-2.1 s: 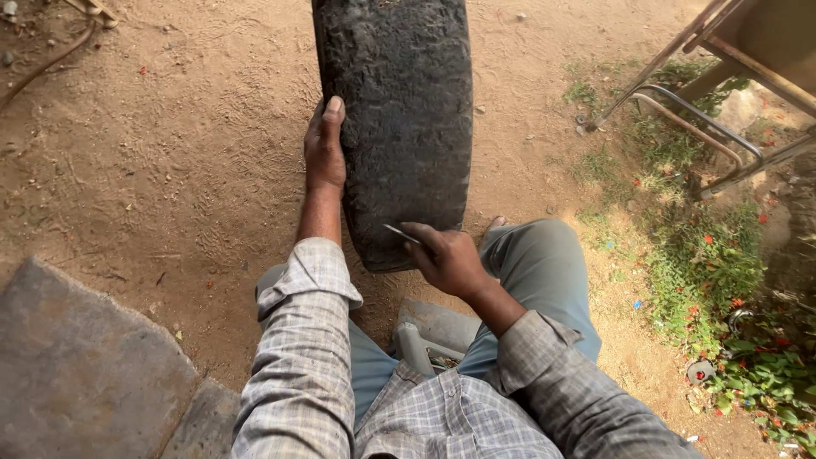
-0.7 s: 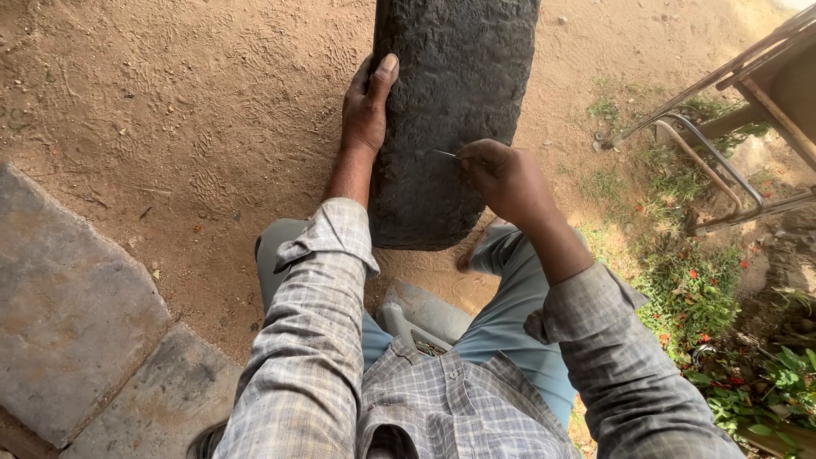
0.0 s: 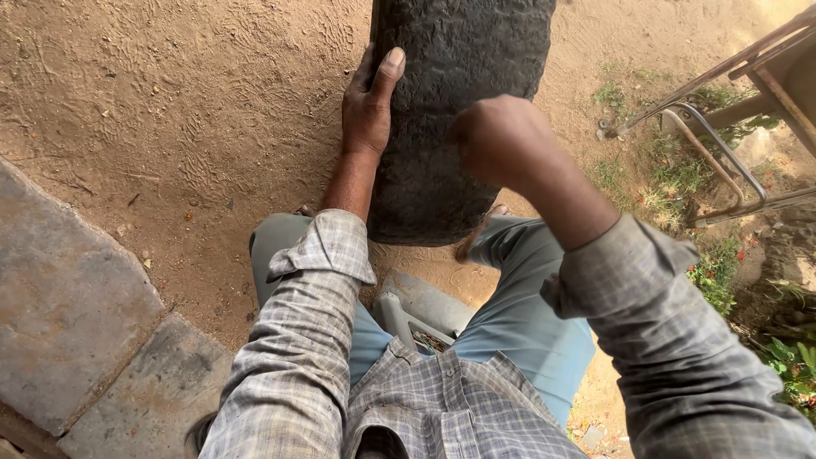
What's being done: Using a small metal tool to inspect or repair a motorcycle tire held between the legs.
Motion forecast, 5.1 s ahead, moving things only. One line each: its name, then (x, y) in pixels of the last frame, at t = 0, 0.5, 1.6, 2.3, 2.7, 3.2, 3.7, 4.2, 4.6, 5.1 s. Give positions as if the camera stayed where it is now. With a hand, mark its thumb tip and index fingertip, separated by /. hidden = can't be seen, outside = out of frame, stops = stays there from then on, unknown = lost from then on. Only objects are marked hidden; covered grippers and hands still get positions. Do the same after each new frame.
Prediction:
right hand: (465, 136)/(447, 140) (449, 120)/(459, 130) (467, 133)/(461, 139) (467, 162)/(460, 151) (462, 167)/(458, 156) (457, 154)/(455, 157) (459, 128)/(454, 137) (456, 120)/(457, 126) (447, 108)/(445, 114) (473, 162)/(459, 151)

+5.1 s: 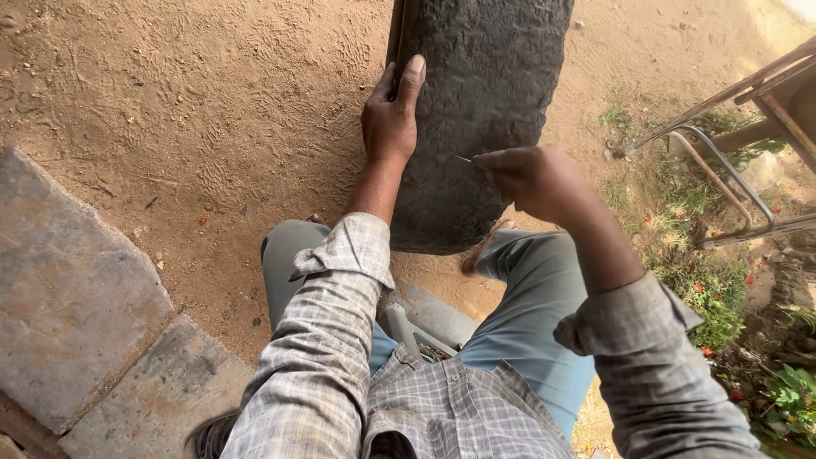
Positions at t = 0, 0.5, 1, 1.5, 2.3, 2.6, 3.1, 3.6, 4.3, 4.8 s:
thin metal pick tool: (468, 161) (467, 160) hidden hidden (453, 155) (453, 156) (452, 157) (453, 156) (467, 164) (455, 160)
right hand: (492, 176)/(477, 165) (487, 170)/(477, 160) (480, 148)/(471, 160) (478, 147)/(468, 151) (475, 155)/(464, 155) (472, 169)/(456, 159) (481, 183)/(456, 158) (470, 183)/(459, 163) (471, 185)/(476, 167) (463, 181)/(462, 169)

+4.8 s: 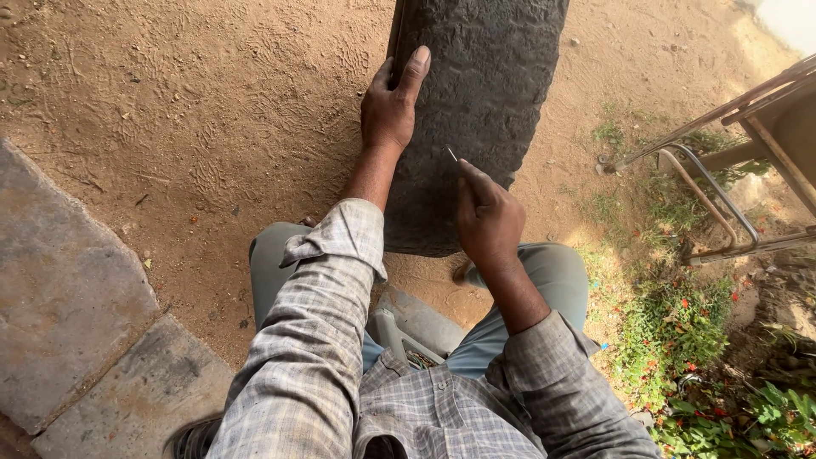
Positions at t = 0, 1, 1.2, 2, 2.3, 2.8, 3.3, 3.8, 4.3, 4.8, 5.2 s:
thin metal pick tool: (454, 157) (465, 172) (463, 173) (439, 190) (440, 181) (430, 186) (531, 159) (514, 150) hidden hidden hidden
left hand: (422, 61)/(388, 62) (423, 59)/(390, 61) (422, 59)/(389, 61) (421, 57)/(396, 55) (419, 59)/(409, 56) (421, 59)/(398, 57) (418, 59)/(391, 60) (369, 154)/(372, 170) (366, 159)/(373, 177) (369, 153)/(382, 173) (366, 168)/(382, 179)
right hand: (461, 178)/(460, 167) (468, 194)/(473, 178) (466, 195)/(468, 177) (454, 207)/(450, 193) (452, 203)/(449, 188) (444, 206)/(439, 192) (527, 183)/(534, 164) (510, 177)/(520, 149) (543, 182)/(545, 163) (499, 176)/(492, 176) (491, 174)/(482, 173)

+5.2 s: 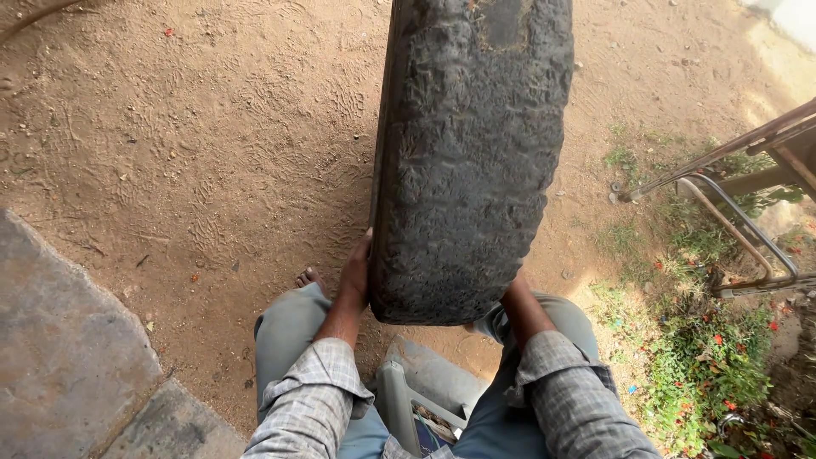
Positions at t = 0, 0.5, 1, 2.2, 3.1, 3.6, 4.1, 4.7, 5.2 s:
worn black tire: (469, 156) (462, 154) (461, 151) (466, 166) (464, 187) (463, 188) (456, 181) stops
thin metal pick tool: hidden hidden hidden (468, 178) (461, 259) (455, 252) (450, 231) (462, 216) (456, 215)
left hand: (364, 232)/(381, 237) (369, 239)/(384, 240) (374, 234)/(390, 239) (382, 239)/(393, 246) (396, 244)/(410, 252) (395, 237)/(413, 246) (391, 228)/(412, 236) (392, 217)/(410, 234) (390, 221)/(405, 223)
right hand: (496, 226)/(487, 223) (491, 228)/(476, 222) (496, 221)/(480, 217) (492, 213)/(488, 192) (476, 295)/(474, 275) (467, 284)/(464, 269) (462, 262)/(457, 244) (487, 239)/(480, 226) (485, 234)/(474, 222)

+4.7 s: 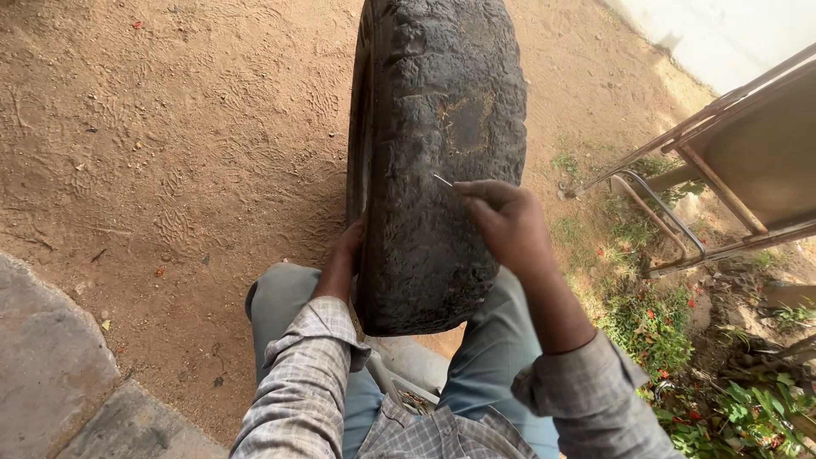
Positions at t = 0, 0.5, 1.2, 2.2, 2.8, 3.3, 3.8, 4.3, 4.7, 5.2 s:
worn black tire: (435, 163) (433, 167) (436, 169) (434, 165) (427, 149) (429, 143) (429, 154) (456, 185) (443, 179) (433, 176)
thin metal pick tool: (446, 181) (440, 182) (448, 181) hidden hidden hidden hidden hidden (541, 186) (477, 190)
left hand: (374, 200)/(391, 219) (372, 206)/(385, 209) (364, 209)/(374, 227) (368, 210)/(378, 218) (369, 173)/(377, 178) (364, 117)/(375, 123) (350, 123)/(369, 121) (472, 188)/(429, 130) (419, 130)/(373, 79) (418, 93)/(368, 42)
right hand: (468, 200)/(461, 190) (466, 197)/(456, 188) (473, 187)/(459, 182) (516, 205)/(516, 182) (504, 185)/(485, 187) (513, 177)/(496, 179) (513, 169)/(494, 172) (499, 201)/(490, 196) (544, 206)/(541, 197) (487, 217)/(487, 199)

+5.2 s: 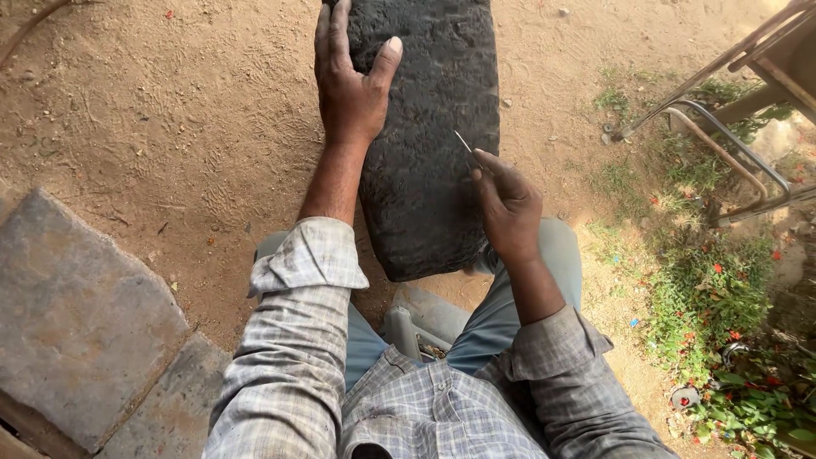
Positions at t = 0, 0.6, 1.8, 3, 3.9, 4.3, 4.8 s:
thin metal pick tool: (467, 145) (436, 172) (456, 136) (450, 129) stops
left hand: (398, 47)/outside (399, 34)/outside (399, 37)/outside (397, 34)/outside (392, 29)/outside stops
right hand: (478, 173)/(478, 154) (448, 192)/(446, 171) (469, 154)/(464, 143) (466, 146)/(456, 138) (450, 157)/(449, 137) stops

